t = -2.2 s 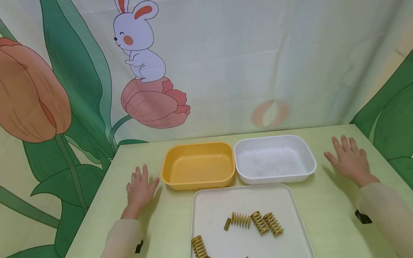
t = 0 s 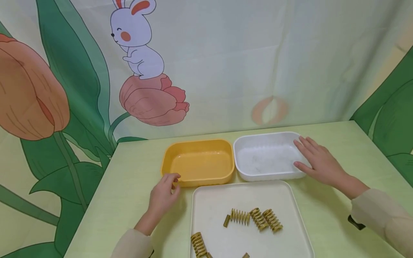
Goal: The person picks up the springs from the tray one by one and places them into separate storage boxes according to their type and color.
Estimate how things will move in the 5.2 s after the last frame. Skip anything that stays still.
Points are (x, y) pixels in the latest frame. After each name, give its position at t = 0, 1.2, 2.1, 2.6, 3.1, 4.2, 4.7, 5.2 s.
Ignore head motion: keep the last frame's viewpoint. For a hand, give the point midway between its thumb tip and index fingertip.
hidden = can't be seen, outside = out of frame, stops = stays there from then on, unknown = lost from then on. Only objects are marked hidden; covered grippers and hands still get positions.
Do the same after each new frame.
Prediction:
left hand: (178, 176) (190, 189) stops
right hand: (280, 150) (272, 159) (266, 170) (262, 179) (258, 192) (256, 207) (258, 209) (261, 208)

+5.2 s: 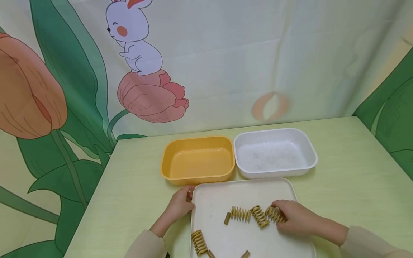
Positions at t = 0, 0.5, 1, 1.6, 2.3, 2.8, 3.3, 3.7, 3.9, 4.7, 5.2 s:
large gold coil spring: (276, 214) (276, 214) (276, 210) (274, 203) (272, 192) (272, 182) (271, 174) (269, 166) (267, 164) (265, 157) (264, 154)
right hand: (262, 206) (264, 205) (265, 202) (263, 195) (262, 186) (261, 178) (261, 170) (259, 163) (258, 161) (256, 154) (254, 152)

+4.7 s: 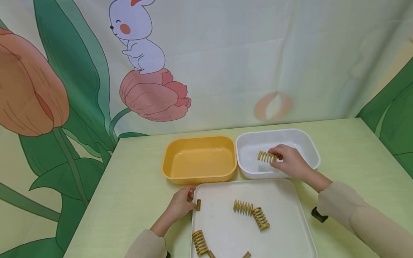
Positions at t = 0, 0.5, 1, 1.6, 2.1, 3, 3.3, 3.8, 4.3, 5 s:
large gold coil spring: (267, 158) (266, 154) (265, 153) (264, 153) (264, 153) (265, 154) (265, 154) (267, 147) stops

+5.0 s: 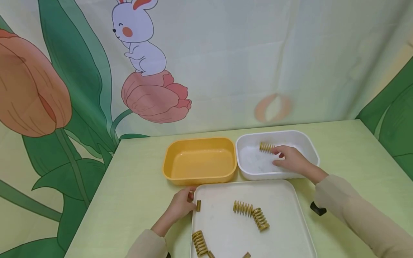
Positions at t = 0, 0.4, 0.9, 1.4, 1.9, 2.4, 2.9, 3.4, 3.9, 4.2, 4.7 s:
right hand: (261, 154) (258, 156) (256, 159) (253, 162) (249, 167) (246, 174) (243, 179) (241, 187) (238, 192) (237, 195) (235, 197)

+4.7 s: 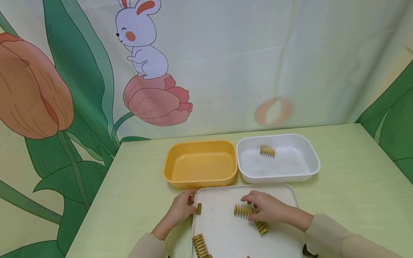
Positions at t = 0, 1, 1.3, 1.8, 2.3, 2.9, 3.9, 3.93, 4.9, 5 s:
large gold coil spring: (244, 211) (244, 212) (243, 212) (242, 210) (243, 207) (245, 201) (247, 191) (247, 190) (252, 177) (253, 175)
right hand: (236, 200) (236, 203) (236, 203) (235, 202) (236, 199) (238, 194) (240, 184) (240, 184) (244, 172) (245, 171)

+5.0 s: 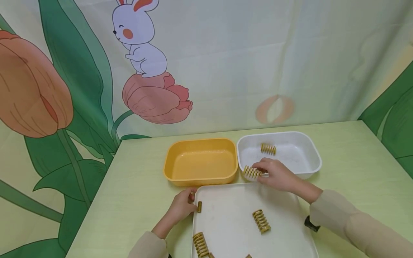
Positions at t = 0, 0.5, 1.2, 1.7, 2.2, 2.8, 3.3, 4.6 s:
large gold coil spring: (253, 173) (255, 168) (255, 165) (256, 162) (258, 160) stops
right hand: (245, 168) (247, 165) (247, 162) (247, 159) (249, 158) stops

